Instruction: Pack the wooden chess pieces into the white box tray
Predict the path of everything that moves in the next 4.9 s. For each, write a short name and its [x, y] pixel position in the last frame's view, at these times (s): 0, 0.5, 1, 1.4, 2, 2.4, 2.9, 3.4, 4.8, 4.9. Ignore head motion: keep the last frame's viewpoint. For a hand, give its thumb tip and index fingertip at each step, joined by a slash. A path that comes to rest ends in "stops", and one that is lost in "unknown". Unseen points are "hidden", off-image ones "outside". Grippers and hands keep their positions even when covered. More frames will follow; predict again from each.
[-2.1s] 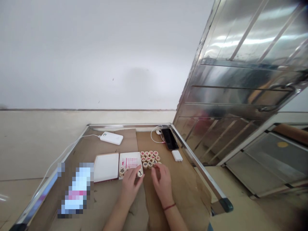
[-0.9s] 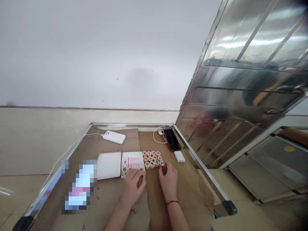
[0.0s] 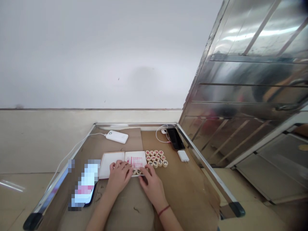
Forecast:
wooden chess piece, black character: [128, 170] [128, 170] [129, 171] [143, 175] [152, 172] [152, 171] hidden hidden hidden hidden
wooden chess piece, black character: hidden hidden hidden hidden [135, 172] [142, 175] [152, 171] [152, 171] hidden hidden
left hand: [131, 169]/[132, 167] [130, 175]/[128, 169] [128, 171]/[130, 169] [142, 177]/[143, 173] [137, 174]/[138, 168] [140, 178]/[144, 167] [138, 174]/[140, 170] [135, 173]/[138, 169] [135, 175]/[139, 168] [136, 175]/[140, 169]
right hand: [143, 177]/[140, 169] [143, 176]/[142, 166] [143, 177]/[142, 166] [145, 178]/[142, 170] [153, 174]/[152, 173] [143, 178]/[142, 173] [153, 174]/[152, 167] [153, 175]/[152, 170] [142, 178]/[138, 170] [143, 178]/[138, 171]

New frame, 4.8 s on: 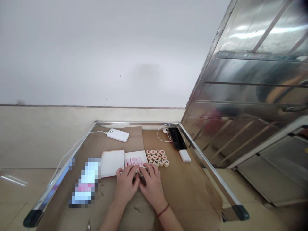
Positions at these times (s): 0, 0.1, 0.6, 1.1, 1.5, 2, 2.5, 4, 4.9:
wooden chess piece, black character: [138, 171] [138, 172] [163, 168] [158, 170] [158, 170] hidden hidden hidden hidden
wooden chess piece, black character: hidden hidden [136, 171] [140, 174] [144, 176] [158, 169] stops
wooden chess piece, black character: [141, 171] [141, 171] [141, 171] [141, 171] [141, 171] [141, 171] [141, 171] [161, 170] [164, 170]
wooden chess piece, black character: hidden hidden hidden hidden hidden hidden hidden [135, 169] [148, 173]
left hand: [135, 174]/[139, 167] [137, 174]/[140, 168] [137, 173]/[137, 168] [143, 178]/[142, 172] [143, 179]/[143, 173] [142, 173]/[141, 166] [141, 175]/[143, 169] [136, 172]/[135, 167] [143, 178]/[144, 172]
right hand: [143, 177]/[138, 169] [143, 177]/[138, 169] [160, 170]/[162, 168] [155, 175]/[156, 170] [147, 178]/[146, 172] [159, 173]/[159, 169] [159, 172]/[159, 170] [157, 174]/[158, 168] [150, 176]/[150, 170]

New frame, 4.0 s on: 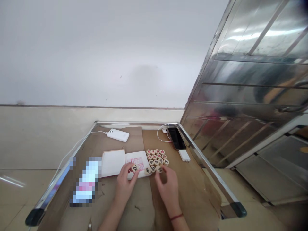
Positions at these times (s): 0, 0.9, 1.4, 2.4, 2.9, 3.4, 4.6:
wooden chess piece, black character: [135, 168] [148, 172] [163, 168] stops
wooden chess piece, black character: [147, 170] [147, 170] [147, 170] [147, 170] [148, 173] [174, 170] [168, 171]
wooden chess piece, black character: hidden hidden hidden hidden hidden [139, 177] [171, 170]
left hand: [136, 171]/[135, 166] [143, 178]/[144, 171] [142, 175]/[143, 177] [146, 174]/[149, 165] [147, 175]/[152, 170] [142, 178]/[142, 173] [144, 178]/[143, 170]
right hand: [157, 173]/[158, 168] [150, 175]/[150, 169] [163, 171]/[164, 168] [154, 179]/[152, 171] [152, 180]/[149, 171] [171, 171]/[172, 166] [170, 170]/[172, 168]

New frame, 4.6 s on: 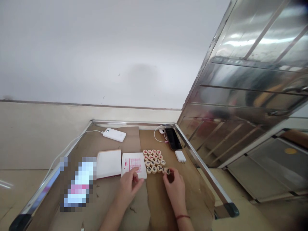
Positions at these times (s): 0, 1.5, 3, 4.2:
folded paper chessboard with red lines: [134, 164] [130, 164] [159, 184] [163, 186]
left hand: [140, 178]/[140, 170] [125, 178]/[126, 174] [125, 172]/[125, 171] [127, 177]/[127, 185]
right hand: [166, 171]/[168, 169] [134, 161]/[132, 159] [155, 187]/[153, 182] [133, 180]/[135, 189]

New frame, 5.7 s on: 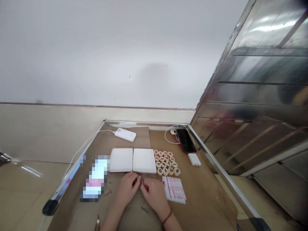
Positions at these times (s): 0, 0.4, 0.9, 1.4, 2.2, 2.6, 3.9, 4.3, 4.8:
white box tray: [144, 160] [144, 160] [145, 175] [145, 176] [146, 180] stops
folded paper chessboard with red lines: [175, 189] [175, 189] [167, 190] [143, 176] [147, 180] stops
wooden chess piece, red character: [156, 152] [156, 152] [156, 152] [156, 152] [147, 159] [140, 165] [138, 166] hidden hidden
left hand: [138, 177]/[137, 185] [137, 176]/[137, 183] [138, 183]/[140, 187] [134, 181]/[139, 177] [135, 179]/[138, 177] [138, 172]/[141, 163] [133, 168]/[135, 160] [136, 168]/[139, 161] [135, 168]/[139, 164]
right hand: [144, 182]/[146, 191] [158, 184]/[159, 189] [171, 192]/[168, 189] [143, 180]/[141, 181] [154, 151]/[153, 152] [136, 168]/[138, 165] [141, 168]/[137, 168] [148, 163]/[141, 160] [156, 152]/[157, 151]

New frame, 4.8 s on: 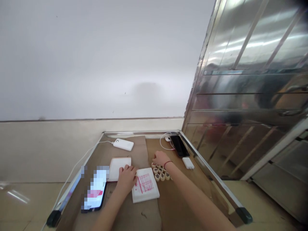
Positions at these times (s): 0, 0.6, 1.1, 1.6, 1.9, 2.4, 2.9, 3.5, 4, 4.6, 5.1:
wooden chess piece, red character: [155, 158] [153, 154] [145, 168] [149, 167] [142, 173] [139, 173] hidden hidden hidden hidden hidden
wooden chess piece, red character: hidden [152, 158] [140, 173] hidden hidden hidden hidden hidden hidden hidden hidden
wooden chess piece, red character: [162, 159] [162, 159] [162, 159] [162, 159] [162, 159] [162, 159] [159, 156] [153, 156] [148, 166] [151, 167] [148, 171]
wooden chess piece, red character: hidden hidden hidden hidden hidden hidden hidden [151, 159] [141, 173] hidden hidden
left hand: [135, 176]/[138, 172] [136, 175]/[139, 168] [141, 174]/[145, 168] [140, 176]/[140, 174] [139, 176]/[139, 172] [136, 175]/[140, 171] [141, 175]/[142, 168] [142, 174]/[143, 164] [141, 176]/[144, 169] [145, 175]/[145, 175] [144, 175]/[144, 170]
right hand: [153, 159]/[155, 158] [149, 156]/[150, 155] [143, 168]/[145, 167] [147, 170]/[148, 167] [144, 176]/[140, 173] [144, 175]/[140, 173] [159, 158]/[158, 156] [153, 158]/[152, 159] [147, 167]/[146, 169] [150, 168]/[150, 166] [149, 174]/[147, 169]

